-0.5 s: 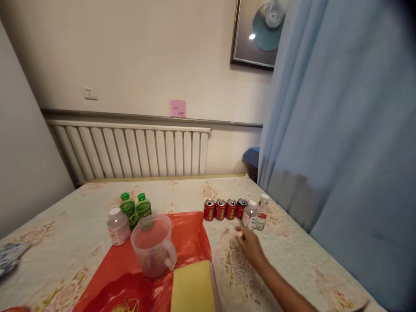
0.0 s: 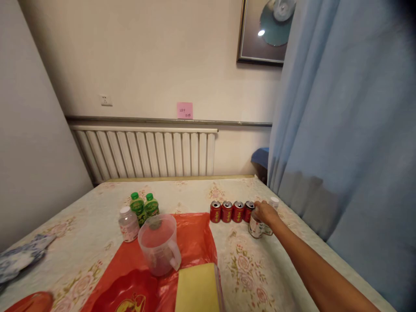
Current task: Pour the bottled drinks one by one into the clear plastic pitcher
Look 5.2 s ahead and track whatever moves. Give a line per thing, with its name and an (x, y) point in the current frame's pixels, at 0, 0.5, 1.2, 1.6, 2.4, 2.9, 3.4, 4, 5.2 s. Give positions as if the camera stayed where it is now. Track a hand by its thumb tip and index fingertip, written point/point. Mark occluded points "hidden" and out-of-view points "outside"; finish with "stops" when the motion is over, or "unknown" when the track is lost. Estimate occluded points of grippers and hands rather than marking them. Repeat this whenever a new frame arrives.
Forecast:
clear bottle with white and green label: (257, 224) (242, 249) (176, 299) (130, 268) (116, 244) (127, 233) (131, 231) (119, 246) outside
white cap of the clear bottle: (255, 216) (247, 226) (206, 259) outside outside outside outside outside outside
left hand: (197, 272)/(192, 266) outside/(196, 298) outside/(163, 295) (109, 310)/(120, 274) (86, 260)/(106, 241) (107, 235)/(121, 227) (115, 230)/(128, 224) (96, 275)/(110, 248) outside
right hand: (258, 211)/(255, 207) (246, 230)/(241, 226) (199, 274)/(194, 255) outside outside outside outside outside outside

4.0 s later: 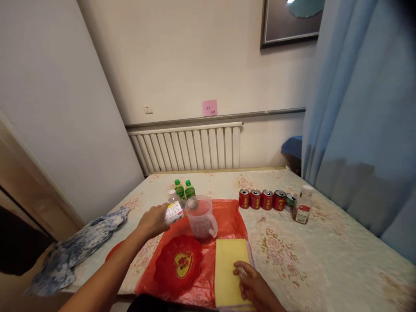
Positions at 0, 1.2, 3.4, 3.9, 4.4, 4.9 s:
clear bottle with white and green label: (174, 211) (203, 289) hidden (182, 204) stops
tea bottle with red and white label and green neck band: (302, 205) (302, 205) (302, 205) (301, 205) (283, 211) (232, 249)
white cap of the clear bottle: (241, 271) (210, 259) hidden (180, 195) stops
white cap of the tea bottle: (307, 190) (307, 190) (307, 190) (307, 188) (290, 191) (242, 222)
left hand: (166, 225)/(170, 211) (207, 310)/(209, 270) unknown
right hand: (237, 272)/(236, 266) (206, 270)/(201, 257) (290, 212)/(289, 211) (304, 191)/(303, 187) (287, 194)/(285, 191) (241, 234)/(236, 228)

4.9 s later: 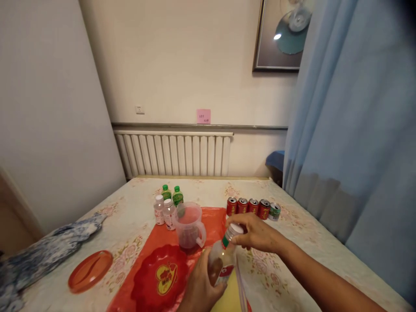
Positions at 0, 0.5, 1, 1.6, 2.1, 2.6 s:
tea bottle with red and white label and green neck band: (222, 259) (167, 242) (155, 224) (160, 212) (166, 209) (162, 242)
white cap of the tea bottle: (235, 230) (225, 256) (224, 275) (225, 276) (225, 275) (223, 267)
left hand: (222, 282)/(215, 247) (164, 257)/(163, 239) (147, 230)/(151, 221) (150, 207)/(158, 206) (159, 203)/(165, 202) (155, 257)/(159, 237)
right hand: (234, 242)/(229, 236) (222, 263)/(220, 254) (221, 279)/(219, 271) (222, 280)/(220, 271) (223, 277)/(221, 270) (222, 272)/(220, 260)

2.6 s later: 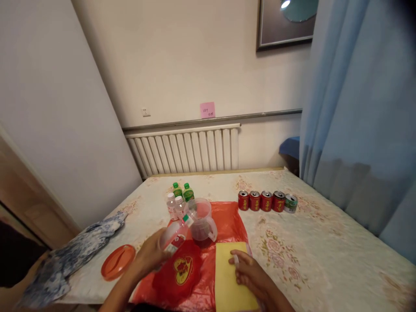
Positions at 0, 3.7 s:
tea bottle with red and white label and green neck band: (174, 237) (168, 212)
white cap of the tea bottle: (236, 259) (163, 201)
red drink can: (244, 200) (239, 217)
left hand: (167, 251)/(171, 232) (231, 260)/(224, 239)
right hand: (234, 265)/(231, 252) (236, 213)/(238, 208)

